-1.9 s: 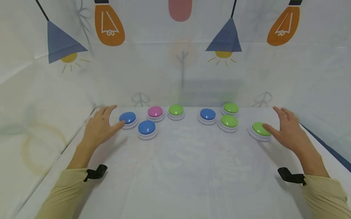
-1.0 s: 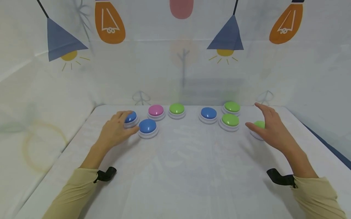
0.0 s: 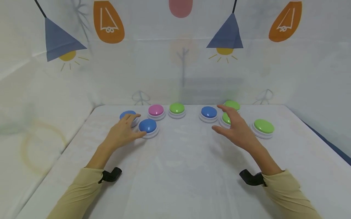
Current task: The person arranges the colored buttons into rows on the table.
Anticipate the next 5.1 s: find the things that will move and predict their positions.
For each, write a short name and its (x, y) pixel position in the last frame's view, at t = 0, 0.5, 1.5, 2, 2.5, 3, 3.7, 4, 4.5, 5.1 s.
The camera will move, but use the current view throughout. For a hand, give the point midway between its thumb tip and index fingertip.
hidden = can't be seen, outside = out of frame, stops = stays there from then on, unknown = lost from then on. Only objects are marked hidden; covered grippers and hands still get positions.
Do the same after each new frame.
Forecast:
blue button with white base: (148, 128) (148, 128) (148, 128) (148, 128) (148, 128) (148, 128) (150, 128) (154, 127) (162, 126) (167, 129)
left hand: (141, 125) (141, 124) (144, 126) (145, 127) (145, 127) (145, 128) (147, 127) (151, 127) (160, 126) (165, 129)
right hand: (217, 117) (196, 120) (163, 120) (154, 123) (152, 125) (152, 129) (154, 127) (157, 127) (164, 125) (170, 128)

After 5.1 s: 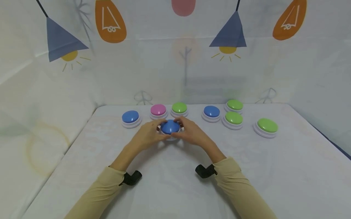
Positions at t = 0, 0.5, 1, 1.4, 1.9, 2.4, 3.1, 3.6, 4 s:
left hand: (168, 130) (167, 131) (166, 132) (166, 132) (166, 130) (169, 127) (182, 120) (196, 116) (205, 110)
right hand: (173, 128) (173, 130) (172, 131) (172, 132) (173, 130) (175, 128) (183, 124) (201, 116) (212, 111)

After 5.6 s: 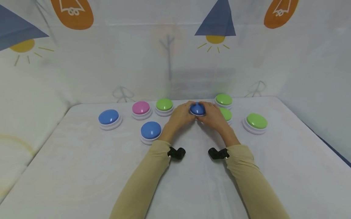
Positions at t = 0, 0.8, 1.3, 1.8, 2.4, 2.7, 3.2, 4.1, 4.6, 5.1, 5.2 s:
blue button with white base: (197, 111) (196, 111) (195, 112) (193, 114) (190, 120) (187, 125) (186, 130) (185, 133) stops
left hand: (197, 110) (195, 110) (194, 111) (192, 114) (189, 119) (186, 124) (185, 129) (184, 133) stops
right hand: (200, 110) (198, 111) (197, 113) (195, 115) (192, 120) (189, 125) (187, 130) (186, 134) stops

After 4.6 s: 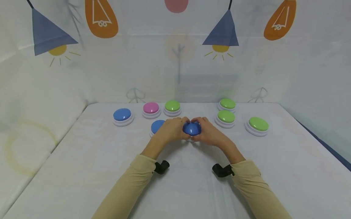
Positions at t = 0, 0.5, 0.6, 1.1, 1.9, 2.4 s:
left hand: (190, 130) (191, 130) (191, 130) (195, 129) (215, 123) (225, 117)
right hand: (193, 131) (193, 131) (193, 130) (198, 129) (227, 114) (233, 116)

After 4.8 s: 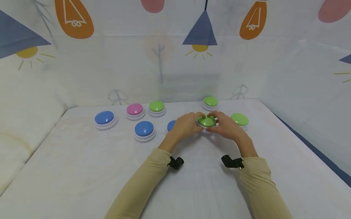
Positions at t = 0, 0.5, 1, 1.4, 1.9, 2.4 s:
left hand: (205, 123) (207, 127) (207, 129) (206, 128) (207, 129) (211, 128)
right hand: (209, 124) (211, 128) (211, 131) (211, 130) (212, 128) (219, 124)

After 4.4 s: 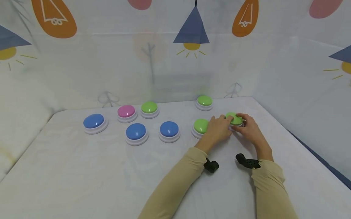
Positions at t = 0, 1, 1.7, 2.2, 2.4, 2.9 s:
green button with white base: (234, 121) (234, 129) (234, 132) (232, 129) stops
left hand: (233, 125) (233, 133) (232, 137) (232, 138) (232, 137) (226, 125)
right hand: (237, 122) (237, 129) (236, 132) (235, 130) (235, 129) (236, 120)

